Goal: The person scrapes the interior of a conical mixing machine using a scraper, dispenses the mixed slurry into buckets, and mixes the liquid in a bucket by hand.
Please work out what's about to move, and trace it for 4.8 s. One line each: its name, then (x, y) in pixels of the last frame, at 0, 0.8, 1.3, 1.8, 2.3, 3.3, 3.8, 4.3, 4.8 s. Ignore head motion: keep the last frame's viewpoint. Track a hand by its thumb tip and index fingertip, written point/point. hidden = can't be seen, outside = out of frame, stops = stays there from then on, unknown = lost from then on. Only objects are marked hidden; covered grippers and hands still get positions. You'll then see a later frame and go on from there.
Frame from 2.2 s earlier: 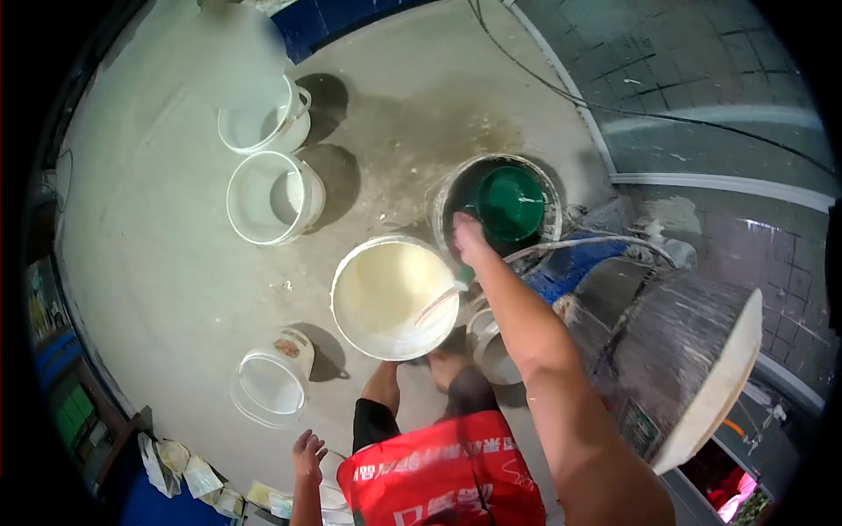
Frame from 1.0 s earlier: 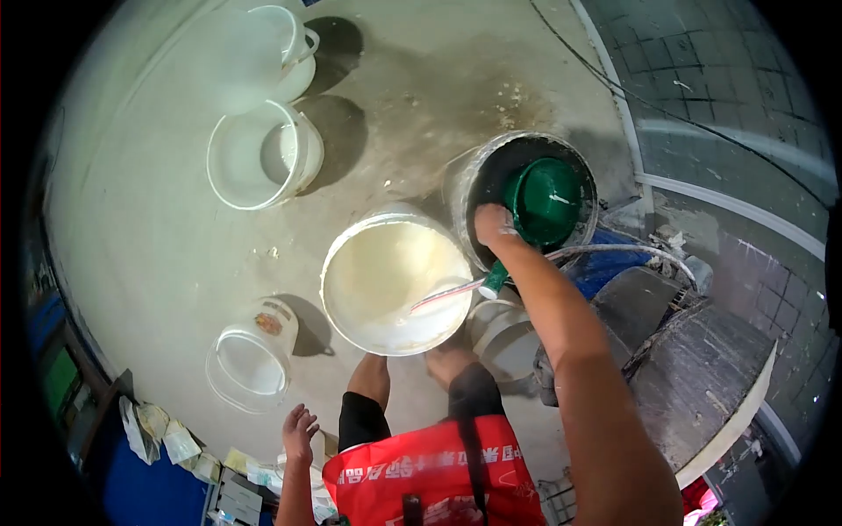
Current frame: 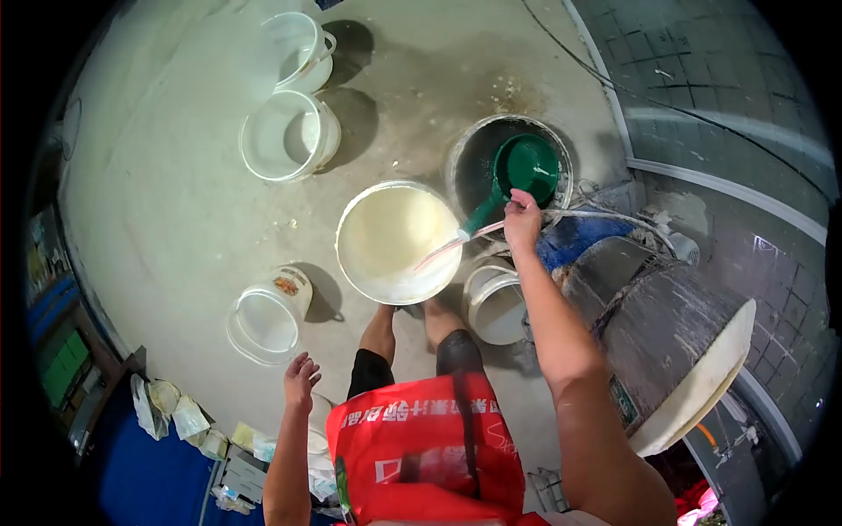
left hand: (309, 364)/(307, 355) (262, 370)/(261, 355) (305, 396)/(302, 374) (389, 467)/(385, 449) (387, 447)/(382, 432) (398, 464)/(394, 452) (424, 483)/(416, 471) (430, 478)/(423, 467) (422, 473)/(413, 461)
right hand: (512, 204)/(514, 194) (540, 371)/(543, 364) (490, 467)/(494, 464) (456, 476)/(458, 476) (487, 468)/(489, 464) (559, 457)/(556, 454) (564, 448)/(561, 448) (570, 455)/(566, 454) (569, 440)/(567, 437)

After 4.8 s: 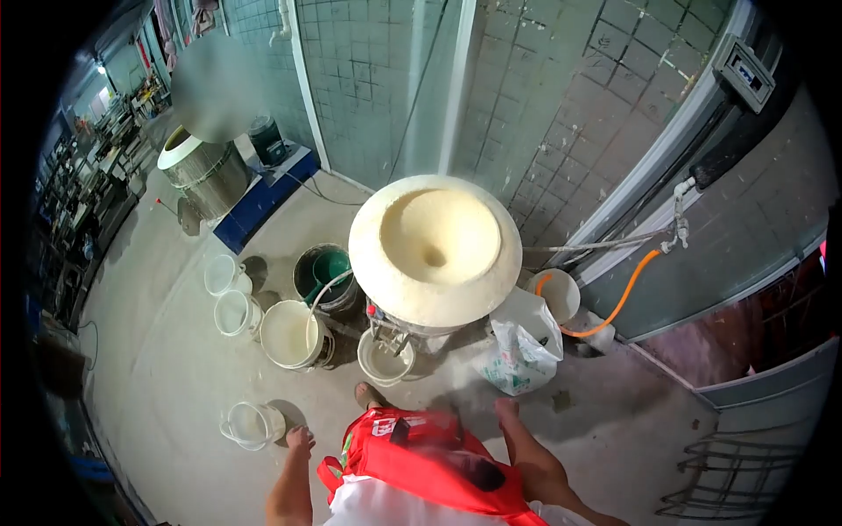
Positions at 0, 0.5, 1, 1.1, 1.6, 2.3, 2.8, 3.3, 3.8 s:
right hand: (497, 402)/(498, 403) (495, 407)/(497, 407) (503, 407)/(504, 409) (504, 406)/(504, 409) (496, 407)/(499, 409) (490, 404)/(491, 404) (496, 415)/(494, 407) (502, 423)/(501, 413) (500, 423)/(501, 415)

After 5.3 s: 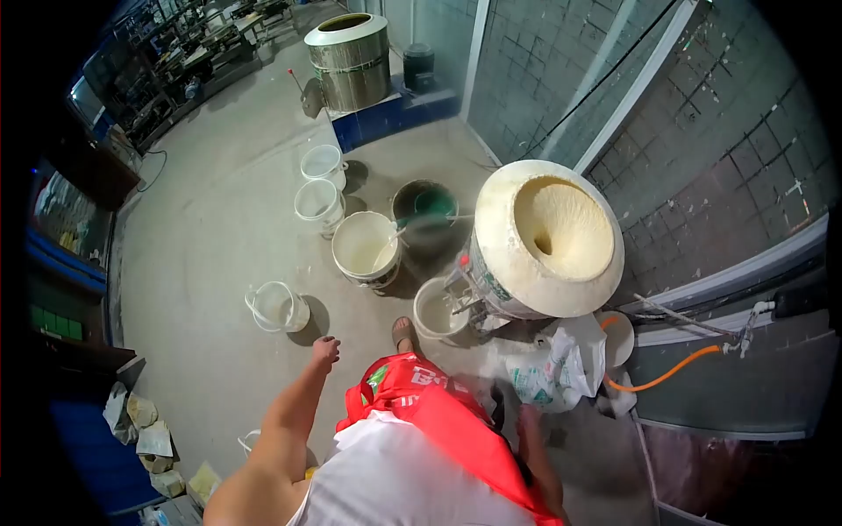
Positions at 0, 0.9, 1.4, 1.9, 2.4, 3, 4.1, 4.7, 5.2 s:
left hand: (339, 342)/(336, 339) (344, 337)/(342, 332) (343, 340)/(341, 336) (341, 340)/(339, 336) (339, 342)/(337, 338) (336, 341)/(334, 336) (314, 357)/(313, 354) (292, 328)/(291, 326) (293, 324)/(293, 322)
right hand: (521, 408)/(521, 408) (521, 408)/(521, 410) (520, 410)/(516, 414) (516, 408)/(514, 413) (521, 406)/(521, 408) (516, 409)/(517, 409) (512, 401)/(514, 401) (495, 399)/(496, 402) (493, 406)/(494, 409)

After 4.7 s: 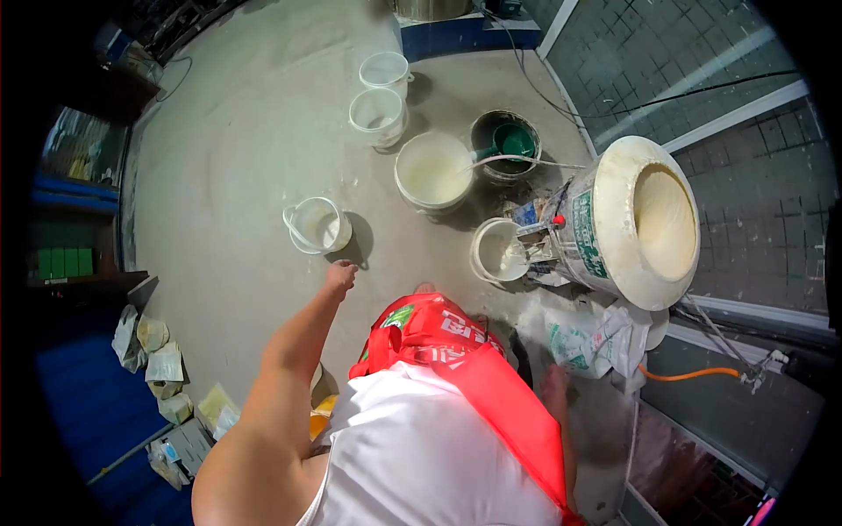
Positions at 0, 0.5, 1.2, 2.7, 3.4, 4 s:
left hand: (357, 268)/(354, 264) (360, 264)/(359, 261) (372, 294)/(369, 288) (405, 307)/(398, 298) (397, 275)/(393, 267) (379, 253)/(377, 248)
right hand: (552, 365)/(553, 368) (549, 371)/(549, 374) (559, 367)/(559, 366) (561, 386)/(560, 382) (569, 368)/(567, 368) (564, 378)/(563, 376)

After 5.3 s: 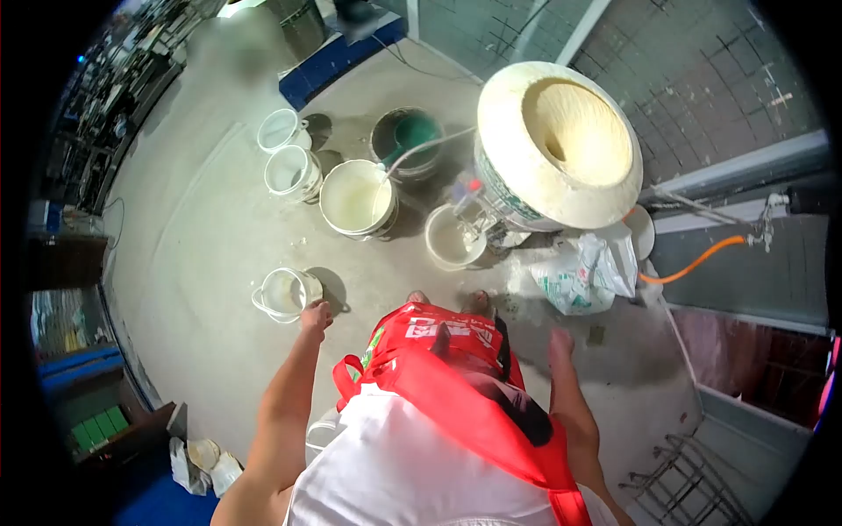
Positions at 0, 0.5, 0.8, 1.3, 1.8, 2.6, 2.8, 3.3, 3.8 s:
left hand: (326, 304)/(325, 300) (301, 258)/(333, 244) (275, 217)/(310, 200) (315, 189)/(325, 192) (352, 197)/(356, 200) (362, 197)/(369, 197) (362, 197)/(368, 196) (366, 195)/(371, 197) (369, 195)/(373, 194)
right hand: (554, 327)/(554, 329) (480, 241)/(471, 242) (378, 176)/(363, 181) (340, 191)/(343, 192) (366, 199)/(369, 197) (355, 196)/(357, 202) (355, 195)/(358, 199) (363, 199)/(365, 200) (370, 195)/(370, 197)

